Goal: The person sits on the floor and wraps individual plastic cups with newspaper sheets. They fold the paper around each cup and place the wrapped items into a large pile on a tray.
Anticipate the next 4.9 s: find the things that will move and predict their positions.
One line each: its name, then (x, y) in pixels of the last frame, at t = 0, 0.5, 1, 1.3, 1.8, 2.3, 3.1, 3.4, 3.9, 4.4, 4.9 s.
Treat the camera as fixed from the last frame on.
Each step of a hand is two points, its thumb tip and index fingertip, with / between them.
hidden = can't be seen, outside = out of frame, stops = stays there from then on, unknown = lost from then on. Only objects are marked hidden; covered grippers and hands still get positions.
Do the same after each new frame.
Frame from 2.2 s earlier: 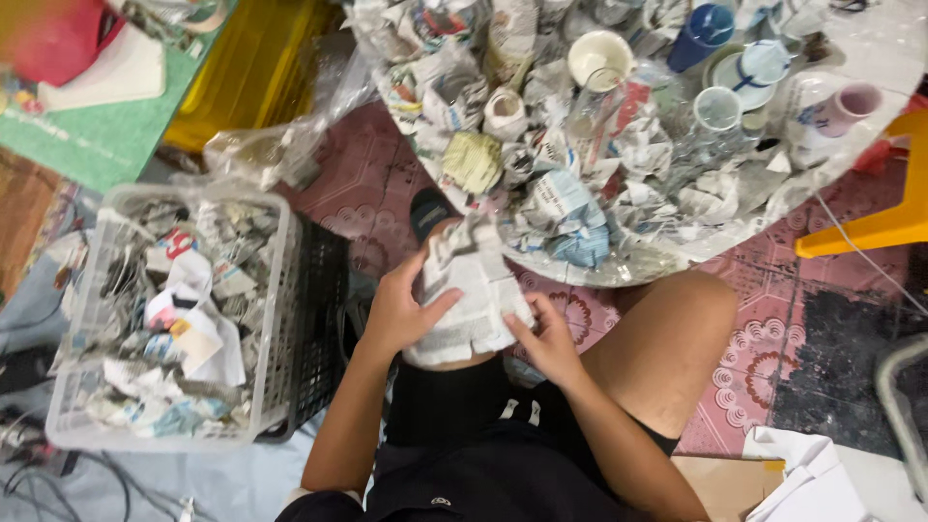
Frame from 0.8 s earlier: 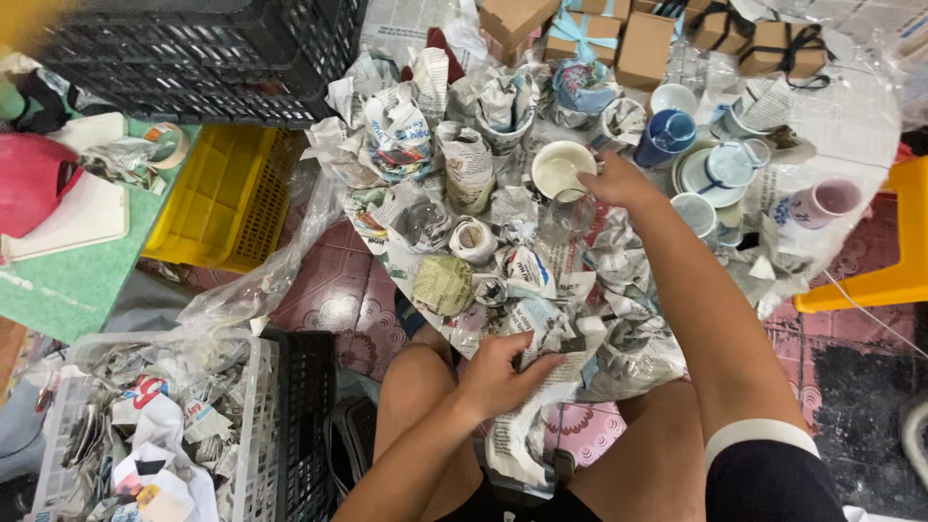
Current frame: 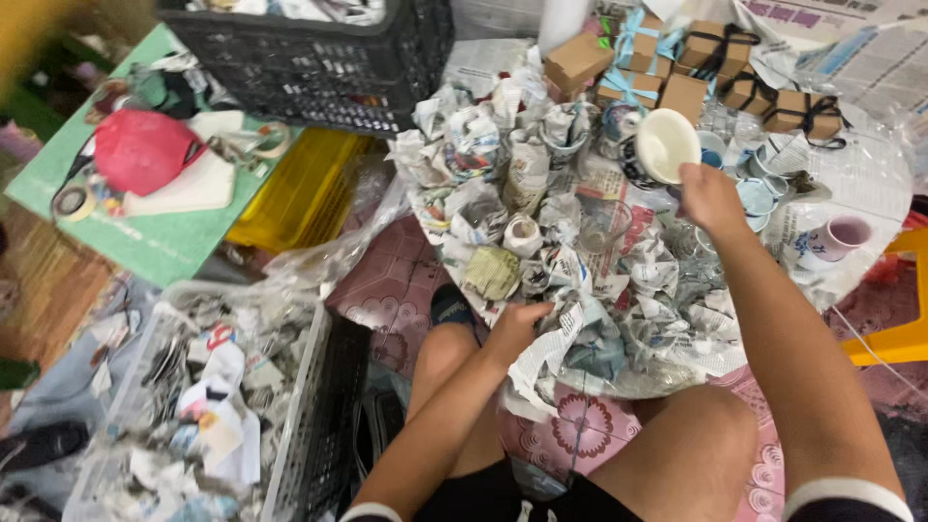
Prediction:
small newspaper sheet: (547, 360) (492, 494) (440, 425) (453, 429) (544, 377) (531, 352) (554, 363) (552, 367) (546, 373) (524, 419) (459, 445)
cream mug with blue pattern: (663, 148) (583, 349) (480, 510) (560, 418) (666, 211) (628, 174) (605, 183) (605, 183) (605, 183) (605, 183) hidden
small clear glass: hidden hidden hidden hidden hidden hidden hidden hidden (668, 251) (681, 295) (474, 438)
left hand: (558, 329)/(557, 305) (498, 449)/(477, 436) (441, 399)/(436, 386) (433, 381)/(439, 369) (555, 328)/(555, 314) (553, 339)/(554, 318) (573, 335)/(574, 319) (577, 337)/(576, 320) (570, 335)/(572, 324) (548, 364)/(547, 355) (464, 391)/(459, 379)
right hand: (682, 163)/(680, 181) (619, 349)/(597, 343) (507, 480)/(523, 473) (588, 408)/(588, 401) (698, 215)/(708, 224) (655, 174)/(667, 188) (689, 166)/(683, 172) (670, 247)/(670, 209) (677, 246)/(677, 238) (692, 314)/(714, 313) (491, 459)/(479, 430)

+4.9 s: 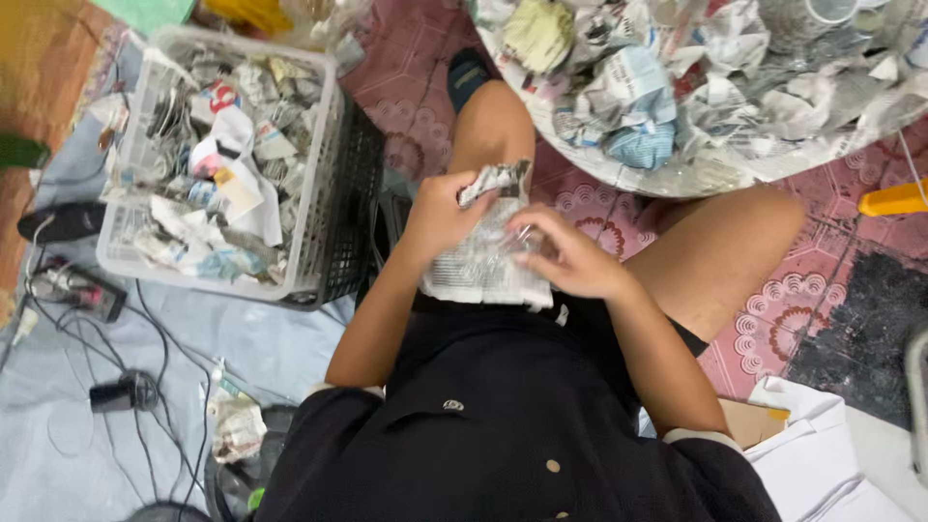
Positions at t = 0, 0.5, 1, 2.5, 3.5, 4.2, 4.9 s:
small newspaper sheet: (486, 249) (493, 251) (497, 248) (498, 257) (487, 261) (530, 275) (691, 336)
small clear glass: (503, 241) (495, 209) hidden hidden hidden hidden hidden
left hand: (496, 195)/(491, 183) (485, 222)/(486, 204) (493, 228)/(496, 198) (488, 246)/(491, 232) (469, 276)/(476, 266) (509, 256)/(513, 237) (708, 336)/(717, 345)
right hand: (519, 262)/(510, 233) (520, 220)/(523, 186) (506, 219)/(527, 161) (516, 254)/(510, 237) (510, 286)/(503, 257) (539, 299)/(548, 286) (671, 368)/(688, 370)

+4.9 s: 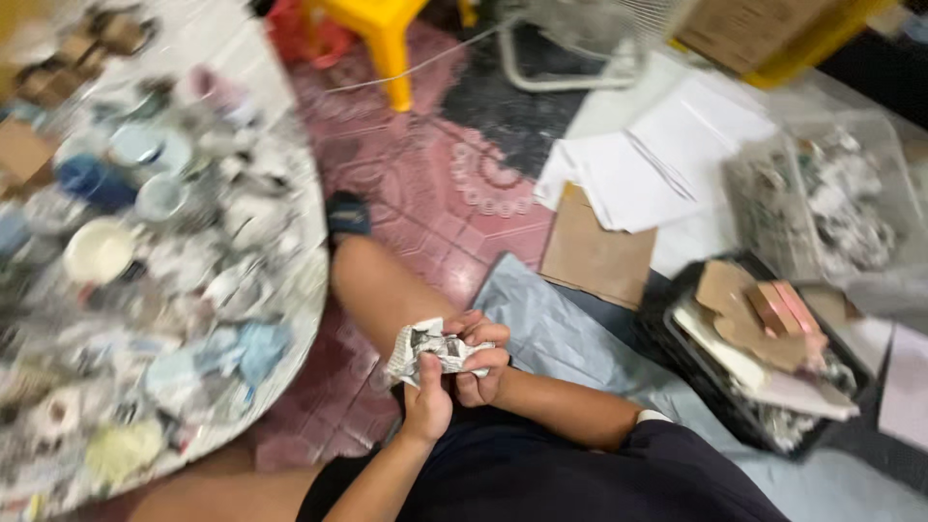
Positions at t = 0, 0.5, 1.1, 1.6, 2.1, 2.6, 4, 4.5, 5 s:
small newspaper sheet: (435, 352) (484, 307) (488, 310) (481, 311) (450, 323) (359, 330) hidden hidden hidden
dark red scrap: hidden hidden hidden hidden hidden hidden outside (2, 198) (195, 190)
left hand: (425, 358)/(459, 325) (482, 310)/(506, 284) (484, 306)/(508, 285) (506, 330)/(491, 282) (436, 339)/(424, 295) (340, 327)/(339, 299) outside (8, 206)/outside unknown
right hand: (460, 377)/(469, 361) (504, 342)/(515, 327) (495, 337)/(518, 329) (498, 329)/(517, 321) (471, 332)/(488, 316) (379, 332)/(373, 317) (253, 264)/(231, 247) (287, 248)/(269, 229) (266, 255)/(233, 204)

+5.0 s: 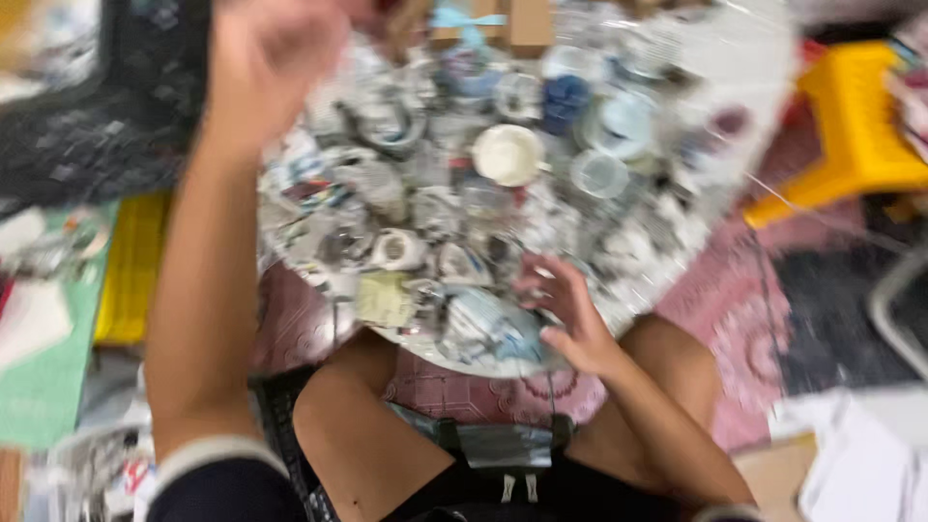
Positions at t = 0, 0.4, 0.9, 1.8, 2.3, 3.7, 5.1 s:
dark red scrap: (502, 200) (716, 373) hidden hidden hidden hidden hidden
newspaper sheet with blue headline: hidden hidden hidden hidden hidden (113, 491) (521, 375)
right hand: (547, 334)/(551, 267) (744, 408)/(746, 360) outside (545, 431)/(543, 430) outside outside (550, 384)/(562, 379)

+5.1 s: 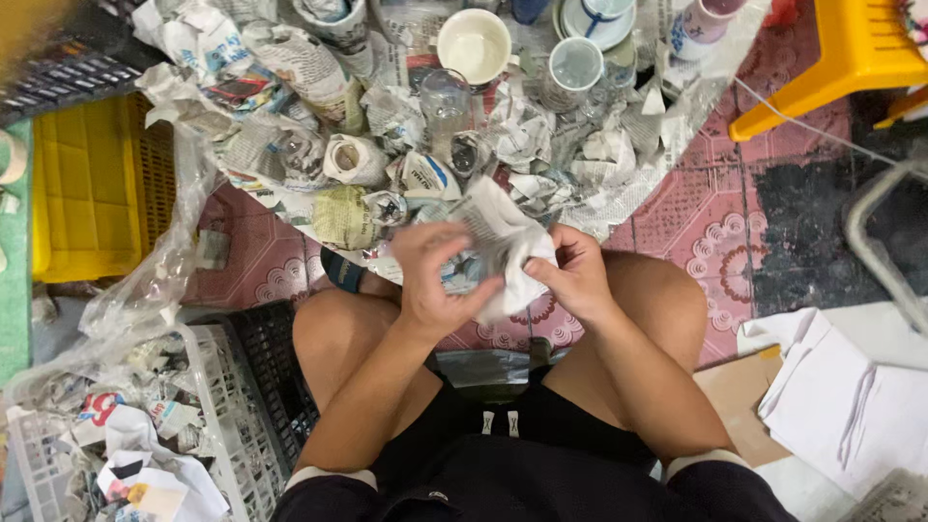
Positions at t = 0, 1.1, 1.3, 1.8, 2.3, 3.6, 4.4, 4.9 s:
newspaper sheet with blue headline: (500, 249) (481, 217) (482, 203) (454, 240) (477, 372) (483, 307) (456, 330) (378, 346)
left hand: (502, 280)/(470, 231) (386, 232)/(410, 193) (421, 249)/(433, 203) (453, 275)/(449, 267) (444, 388)/(419, 328) (429, 377)/(409, 341) (405, 368)/(395, 341) (339, 339)/(341, 330)
right hand: (530, 262)/(541, 260) (564, 213)/(558, 219) (551, 220)/(541, 220) (477, 282)/(497, 224) (498, 336)/(489, 326) (511, 282)/(499, 292) (490, 308)/(473, 305) (442, 318)/(432, 305)

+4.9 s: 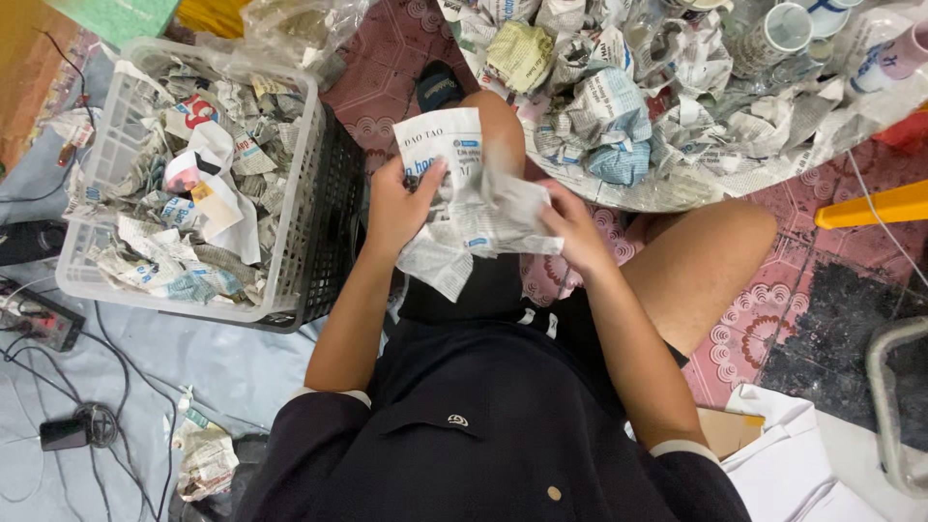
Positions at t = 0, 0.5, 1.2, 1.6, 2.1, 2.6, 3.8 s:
newspaper sheet with blue headline: (464, 200) (474, 177) (475, 179) (474, 193) (470, 186) (493, 173) (469, 215)
tall clear glass: outside outside outside outside outside outside (478, 155)
left hand: (441, 170)/(440, 167) (444, 177)/(442, 167) (446, 181)/(415, 139) (508, 218)/(511, 155) (520, 201)/(528, 145) (523, 199)/(533, 151) (428, 169)/(402, 117)
right hand: (533, 204)/(525, 192) (550, 156)/(540, 163) (547, 165)/(538, 174) (514, 194)/(536, 162) (708, 17)/outside (639, 3)/outside (497, 169)/(510, 114)

